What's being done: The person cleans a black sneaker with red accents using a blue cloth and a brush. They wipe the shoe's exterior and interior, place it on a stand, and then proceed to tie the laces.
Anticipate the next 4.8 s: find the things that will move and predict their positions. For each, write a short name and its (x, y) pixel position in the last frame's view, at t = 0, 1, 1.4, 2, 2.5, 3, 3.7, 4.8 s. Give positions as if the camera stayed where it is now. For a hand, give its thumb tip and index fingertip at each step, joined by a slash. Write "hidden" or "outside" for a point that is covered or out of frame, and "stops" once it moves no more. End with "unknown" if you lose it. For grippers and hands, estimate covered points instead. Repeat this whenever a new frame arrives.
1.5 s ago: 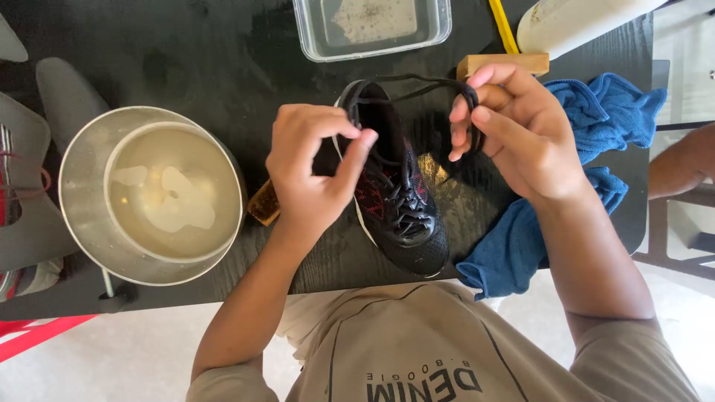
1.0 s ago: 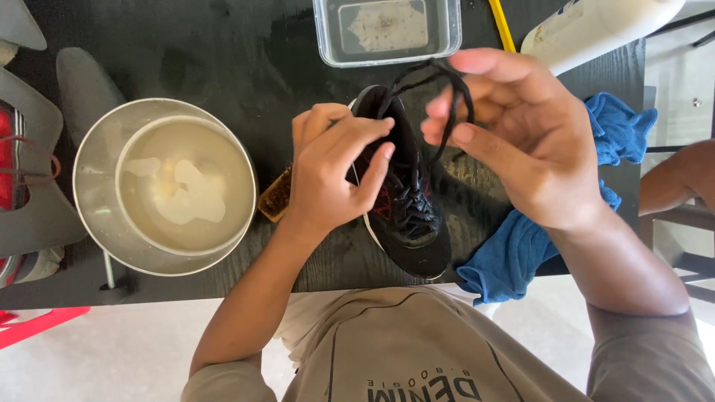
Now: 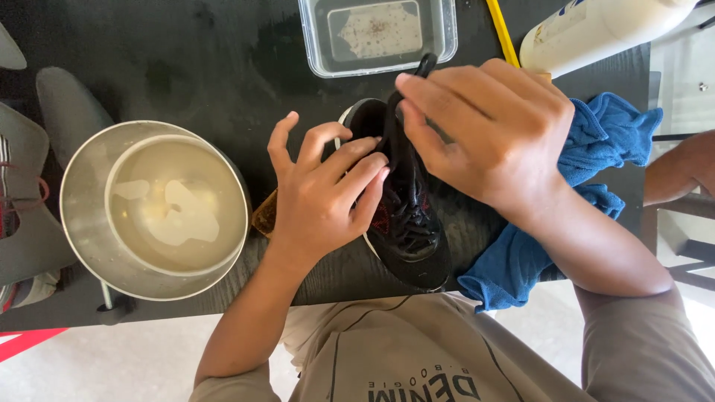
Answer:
black sneaker with red accents and clean white sole: (400, 203) (397, 202) (400, 197) (399, 198) (401, 204) (393, 206) (446, 303) (356, 365)
left hand: (379, 161)/(379, 164) (362, 165)/(373, 163) (380, 178)/(379, 169) (355, 156)/(368, 138) (366, 173)/(377, 154) (357, 202)/(356, 182) (379, 348)/(342, 338) outside
right hand: (409, 84)/(403, 88) (437, 160)/(409, 162) (425, 168)/(423, 144) (428, 142)/(393, 129) (412, 193)/(397, 176) (438, 226)/(422, 167) (571, 388)/(527, 233) (544, 346)/(451, 273)

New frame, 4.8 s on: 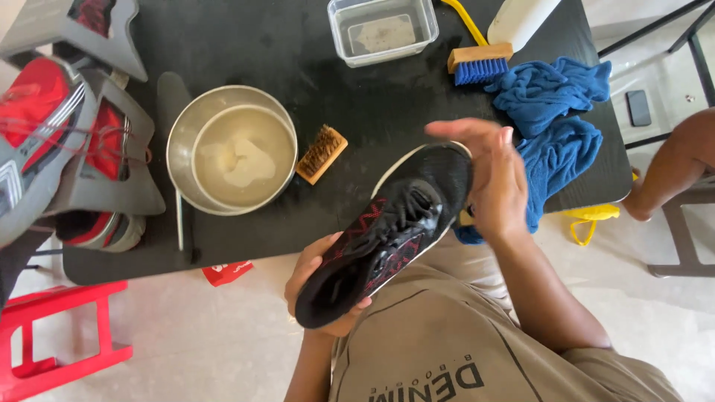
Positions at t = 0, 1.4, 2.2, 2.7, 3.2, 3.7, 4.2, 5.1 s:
black sneaker with red accents and clean white sole: (385, 232) (382, 156) (389, 159) (368, 154) (374, 132) (367, 136) (370, 135) (382, 146)
blue cloth: (550, 165) (437, 134) (453, 135) (420, 131) (375, 173) (410, 123) (425, 144) (413, 140)
left hand: (362, 295)/(319, 258) (374, 199)/(358, 169) (382, 206)/(355, 173) (355, 198)/(318, 158) (317, 167)/(322, 151) (312, 164)/(316, 144) (314, 169)/(315, 147) (304, 185)/(335, 159)
right hand: (509, 131)/(445, 129) (427, 138)/(434, 130) (452, 100)/(456, 94) (437, 136)/(448, 128) (364, 216)/(367, 200) (399, 146)/(401, 133) (443, 117)/(443, 111) (394, 163)/(397, 155)

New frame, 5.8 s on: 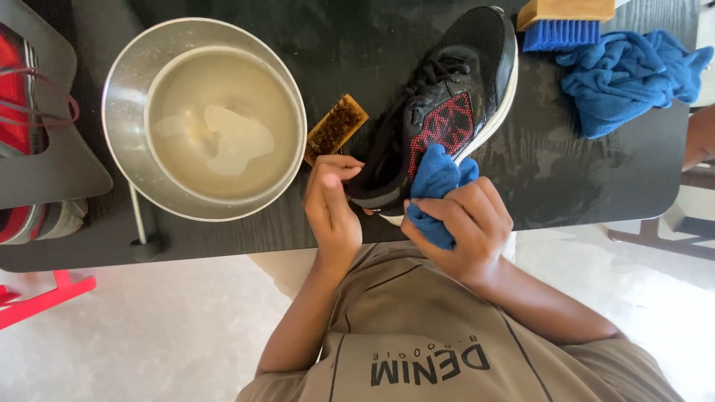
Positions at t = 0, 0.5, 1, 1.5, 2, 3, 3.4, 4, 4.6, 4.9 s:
black sneaker with red accents and clean white sole: (438, 114) (432, 114) (434, 114) (446, 112) (441, 136) (376, 168) (397, 157) (408, 147) (434, 181) (440, 176)
blue cloth: (438, 190) (425, 196) (461, 178) (507, 162) (562, 116) stops
left hand: (323, 177)/(361, 173) (372, 186)/(364, 197) (396, 194)/(372, 192) (438, 215)/(380, 180) (388, 246)/(340, 214) (392, 244)/(335, 150) (345, 252)/(346, 189) (457, 252)/(459, 248) (503, 193)/(517, 206) (530, 218)/(511, 197)
right hand: (406, 207)/(415, 204) (406, 232)/(403, 224) (446, 208)/(453, 194) (560, 107)/(570, 107) (510, 204)/(517, 116) (459, 313)/(455, 205) (522, 194)/(463, 151) (513, 166)/(471, 241) (526, 152)/(484, 169) (552, 161)/(495, 156)

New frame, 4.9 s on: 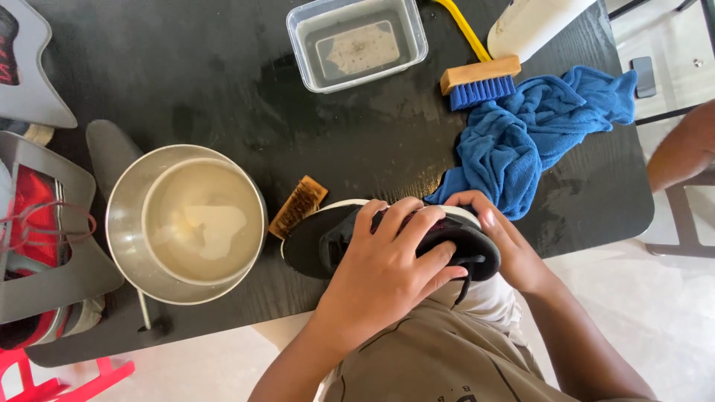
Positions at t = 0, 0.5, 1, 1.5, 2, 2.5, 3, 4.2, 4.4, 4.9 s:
black sneaker with red accents and clean white sole: (385, 238) (402, 231) (409, 227) (404, 232) (406, 236) (395, 254) (421, 274) (135, 352) outside outside
left hand: (464, 268)/(441, 251) (453, 227)/(436, 226) (434, 256)/(417, 192) (413, 271)/(388, 216) (413, 271)/(387, 217) (395, 293)/(357, 275) (372, 304)/(327, 282) outside outside outside
right hand: (482, 211)/(444, 209) (503, 217)/(486, 180) (464, 234)/(470, 239) (470, 233)/(464, 226) (477, 246)/(456, 242) (447, 260)/(475, 206) (474, 306)/(504, 256) (145, 299)/(102, 328) outside outside

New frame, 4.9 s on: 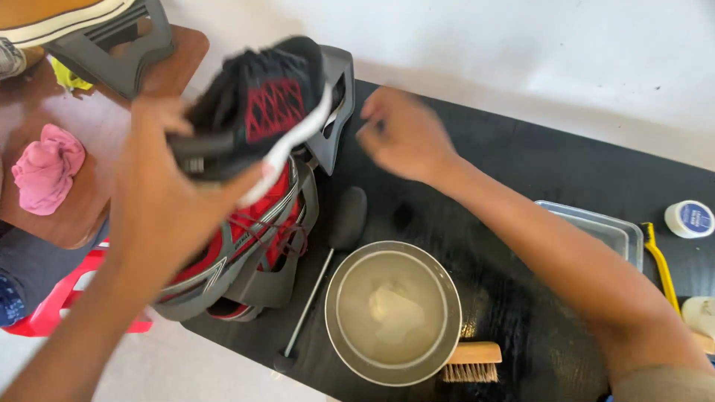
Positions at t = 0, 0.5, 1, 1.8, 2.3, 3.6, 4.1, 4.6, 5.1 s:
black sneaker with red accents and clean white sole: (255, 114) (297, 84) (318, 89) (332, 92) (337, 87) (337, 75) (334, 85) (310, 105) hidden
black sneaker with red accents and dirty sole: (335, 134) (335, 134) (335, 134) (331, 170) (352, 174) (496, 190) (648, 326) (608, 363) (625, 367)
gray plastic shoe stand: (333, 106) (336, 101) (354, 115) (366, 128) stops
left hand: (261, 175)/(194, 124) (292, 110)/(253, 81) (321, 142)/(285, 101) (309, 153)/(339, 71) (303, 137)/(339, 78) (294, 126)/(343, 61) (317, 134)/(321, 70) (297, 134)/(280, 92) (340, 149)/(347, 127)
right hand: (369, 131)/(366, 116) (327, 147)/(336, 117) (356, 163)/(367, 162) (337, 165)/(330, 148) (352, 170)/(348, 161) (545, 172)/(545, 142) outside outside outside

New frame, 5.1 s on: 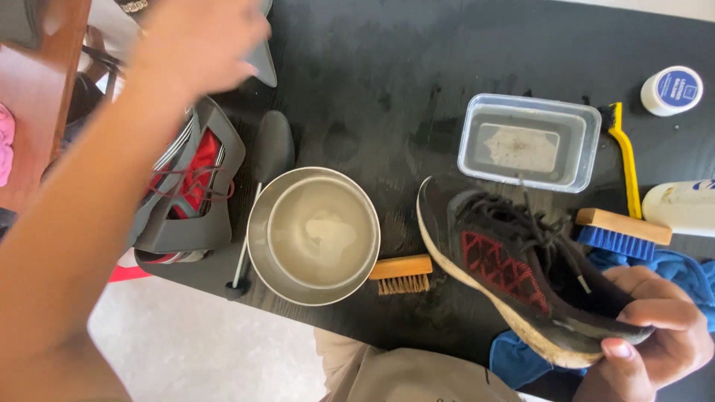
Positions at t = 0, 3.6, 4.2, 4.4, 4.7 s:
black sneaker with red accents and dirty sole: (525, 271) (484, 227) (491, 284) (497, 275) (488, 290)
gray plastic shoe stand: (261, 54) (207, 34) (250, 71) stops
left hand: (242, 67)/(244, 37) (239, 96)/(221, 77) (237, 314)/(244, 300) (329, 348)/(324, 340) (428, 392)/(425, 372)
right hand: (613, 338)/(621, 322) (533, 254)/(531, 257) (522, 301)/(533, 315) (501, 308)/(520, 334) (522, 359)/(526, 362)

